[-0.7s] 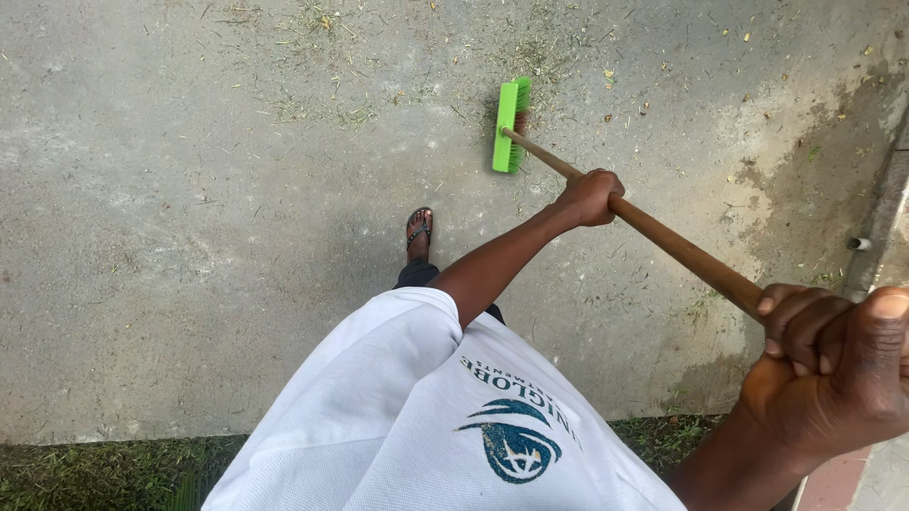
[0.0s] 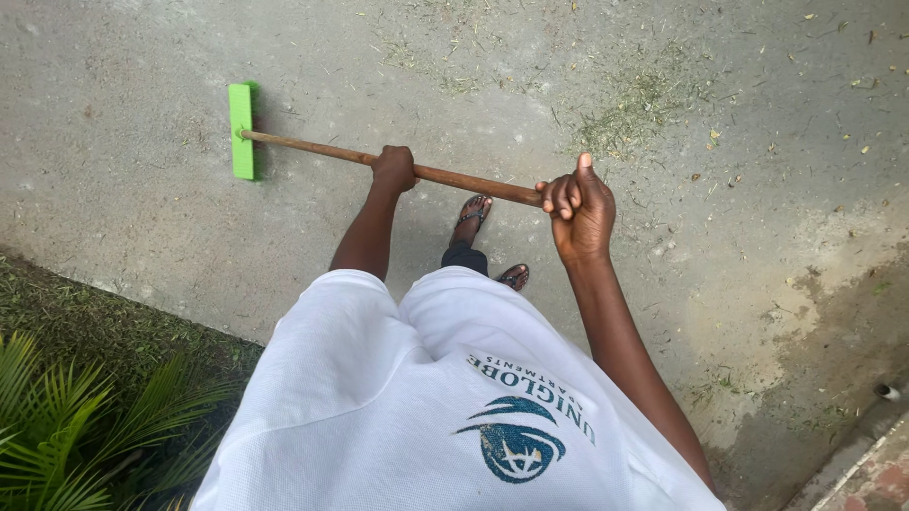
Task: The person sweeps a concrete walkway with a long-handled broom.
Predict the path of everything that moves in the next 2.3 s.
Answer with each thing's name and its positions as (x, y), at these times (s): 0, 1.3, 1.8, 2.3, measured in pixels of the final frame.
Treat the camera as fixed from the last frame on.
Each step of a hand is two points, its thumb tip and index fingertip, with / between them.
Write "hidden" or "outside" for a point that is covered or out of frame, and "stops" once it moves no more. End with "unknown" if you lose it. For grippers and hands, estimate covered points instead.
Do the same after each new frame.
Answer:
green broom with long wooden handle: (362, 158) (606, 163) (662, 152) (664, 161)
left hand: (420, 183)/(411, 168) (584, 172)/(586, 169) (633, 156)/(629, 158) (623, 168)/(627, 164)
right hand: (597, 159)/(586, 205) outside/(896, 238) outside outside

